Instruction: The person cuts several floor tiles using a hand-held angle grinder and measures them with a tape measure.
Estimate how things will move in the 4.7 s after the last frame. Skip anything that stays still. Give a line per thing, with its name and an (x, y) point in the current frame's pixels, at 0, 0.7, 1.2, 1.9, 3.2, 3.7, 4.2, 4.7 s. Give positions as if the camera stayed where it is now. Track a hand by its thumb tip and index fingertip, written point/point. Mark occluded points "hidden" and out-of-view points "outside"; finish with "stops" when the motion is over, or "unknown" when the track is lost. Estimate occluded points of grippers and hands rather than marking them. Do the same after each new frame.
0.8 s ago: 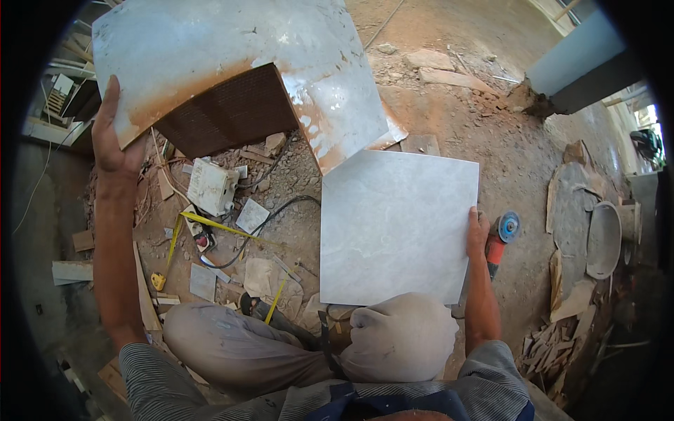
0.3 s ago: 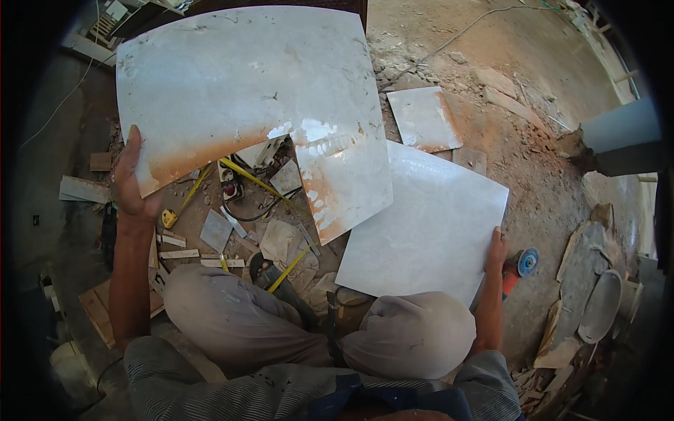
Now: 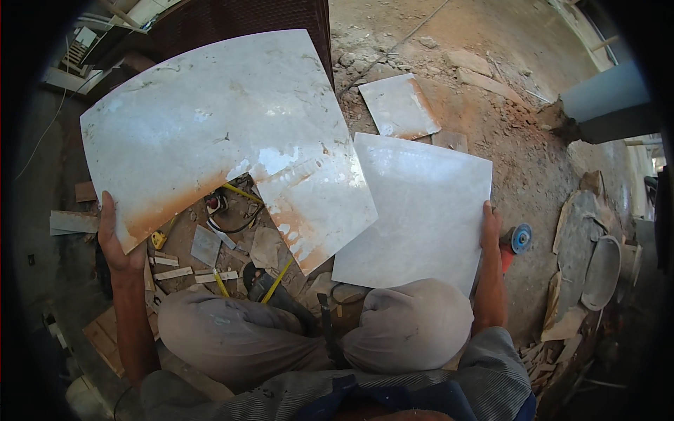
L-shaped cut grey tile: (237, 126) (232, 157) (260, 183) (244, 133) (218, 72) (229, 64) (227, 62) (211, 72)
square white marble tile: (418, 216) (426, 187) stops
left hand: (104, 198)/(119, 175) (139, 211)/(151, 194) (176, 220)/(193, 206) (170, 172)/(185, 157) (196, 118)/(188, 114) (193, 105)/(189, 103) (195, 108)/(192, 106) (200, 136)/(200, 129)
right hand: (488, 202)/(485, 209) (493, 175)/(496, 180) (367, 170)/(373, 160) (346, 129)/(352, 111) (260, 53)/(257, 44) (279, 50)/(279, 41) (274, 45)/(277, 34) (277, 40)/(276, 25)

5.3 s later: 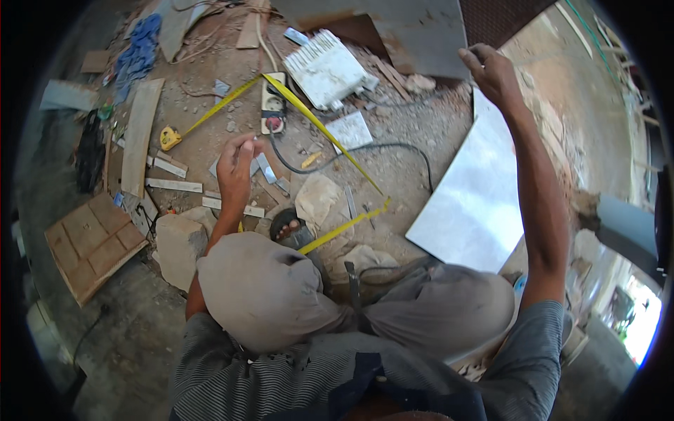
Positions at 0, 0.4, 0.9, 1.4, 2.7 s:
yellow tape measure: (324, 132) (324, 132) (305, 123) (383, 134) (344, 120)
left hand: (249, 143)/(254, 136) (350, 170)/(367, 165) (366, 153)/(401, 147) (381, 147)/(386, 128) (327, 111)/(338, 93)
right hand: (465, 56)/(470, 55) (425, 231)/(423, 222) (424, 173)/(407, 160) (432, 164)/(423, 159) (387, 222)/(371, 203)

